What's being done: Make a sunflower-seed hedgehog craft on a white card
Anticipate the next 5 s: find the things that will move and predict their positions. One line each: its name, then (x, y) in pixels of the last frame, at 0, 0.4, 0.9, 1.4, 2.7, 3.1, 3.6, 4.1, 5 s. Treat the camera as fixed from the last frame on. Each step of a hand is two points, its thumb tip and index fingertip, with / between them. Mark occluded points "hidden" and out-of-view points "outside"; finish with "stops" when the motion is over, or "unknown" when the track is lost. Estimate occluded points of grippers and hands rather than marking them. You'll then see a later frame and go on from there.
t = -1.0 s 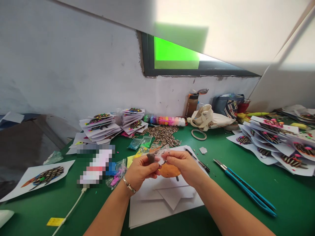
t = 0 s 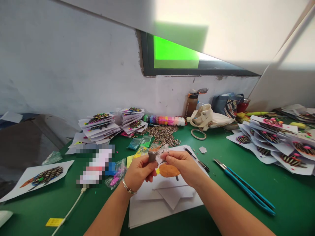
small clear plastic bag of dark clay: (155, 155) (156, 156) (154, 158) (156, 158) (156, 160) stops
left hand: (160, 162)/(156, 168) (157, 157)/(156, 164) (155, 156)/(153, 166) (158, 159)/(158, 155) (156, 156)/(155, 162) (158, 157)/(157, 164) (160, 161)/(159, 163) stops
right hand: (166, 157)/(161, 159) (165, 158)/(161, 160) (162, 161)/(158, 163) (163, 159)/(160, 161) (158, 170)/(154, 166) (158, 171)/(161, 170) (161, 163)/(159, 165) (162, 166)/(158, 166) (166, 170)/(165, 170)

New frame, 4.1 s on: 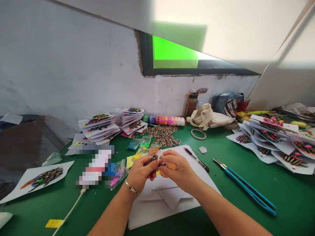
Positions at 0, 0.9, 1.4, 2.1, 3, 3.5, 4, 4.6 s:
small clear plastic bag of dark clay: (156, 159) (156, 160) (154, 159) (155, 159) (144, 151) hidden hidden (143, 150)
small piece of dark clay: hidden (164, 167) (164, 165) (164, 163) (169, 162) hidden hidden hidden
left hand: (160, 160)/(159, 166) (161, 161)/(157, 165) (160, 159)/(156, 164) (160, 160)/(156, 164) (144, 148)/(143, 154) unknown
right hand: (162, 167)/(157, 167) (166, 170)/(165, 170) (166, 167)/(164, 170) (166, 167)/(169, 163) (168, 157)/(171, 157) (169, 152)/(171, 160) stops

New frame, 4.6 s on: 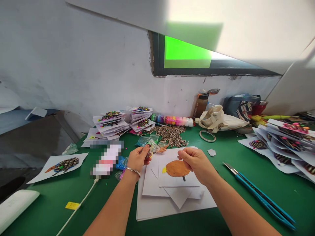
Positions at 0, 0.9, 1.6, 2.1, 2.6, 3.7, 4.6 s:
small clear plastic bag of dark clay: (152, 147) (151, 148) (151, 148) (151, 149) (152, 148) (150, 146) (148, 155)
left hand: (151, 145)/(150, 152) (150, 145)/(149, 151) (151, 145)/(150, 152) (150, 146)/(149, 154) (153, 148)/(150, 148) (149, 153)/(148, 147) (166, 165)/(168, 170)
right hand: (177, 152)/(180, 161) (177, 152)/(179, 161) (175, 155)/(174, 155) (173, 158)/(173, 158) (175, 156)/(175, 158) (182, 171)/(175, 171) (179, 176)/(175, 178)

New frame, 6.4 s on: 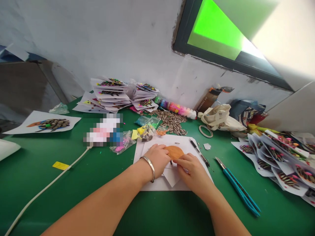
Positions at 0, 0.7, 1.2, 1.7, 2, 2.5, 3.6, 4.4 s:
left hand: (166, 164)/(168, 165) (163, 161)/(167, 162) (163, 162)/(168, 163) (163, 163)/(168, 162) (163, 162)/(169, 162) (162, 161)/(168, 161) (164, 172)/(167, 163) (164, 173)/(168, 164)
right hand: (179, 165)/(170, 164) (177, 164)/(168, 160) (178, 164)/(169, 162) (179, 164)/(169, 161) (180, 163)/(169, 161) (181, 163)/(169, 159) (175, 176)/(174, 166) (171, 178)/(172, 166)

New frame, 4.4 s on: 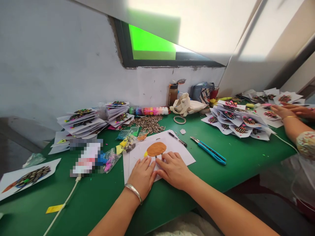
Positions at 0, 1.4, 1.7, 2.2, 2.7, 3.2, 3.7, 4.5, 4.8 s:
striped sunflower seed: (158, 139) (158, 139) (158, 139) (158, 139) (159, 143) (161, 147) (159, 151) (156, 158) (156, 157)
left hand: (154, 171)/(155, 162) (154, 170)/(155, 162) (154, 170)/(155, 162) (159, 178)/(162, 172) (160, 169)/(163, 165) (159, 170)/(162, 165) (158, 170)/(162, 166) (156, 171)/(161, 169) (157, 171)/(161, 171)
right hand: (157, 171)/(157, 162) (159, 167)/(157, 158) (174, 152)/(170, 148) (168, 142)/(164, 144) (159, 139)/(159, 144) (163, 146)/(161, 148) (161, 156)/(158, 158) (160, 158)/(159, 164) (159, 156)/(158, 161)

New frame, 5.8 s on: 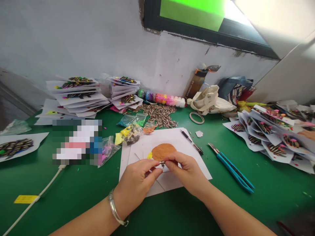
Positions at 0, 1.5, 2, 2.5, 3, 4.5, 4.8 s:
striped sunflower seed: (162, 163) (178, 149) stops
left hand: (159, 168)/(163, 166) (159, 173)/(163, 173) (159, 173)/(162, 174) (159, 173)/(162, 174) (159, 172)/(163, 175) (146, 149)/(152, 156) (146, 149)/(154, 155)
right hand: (167, 161)/(163, 162) (170, 163)/(168, 161) (165, 164)/(166, 169) (172, 158)/(171, 162) (165, 165)/(164, 169) (150, 151)/(146, 150) (150, 152)/(147, 153)

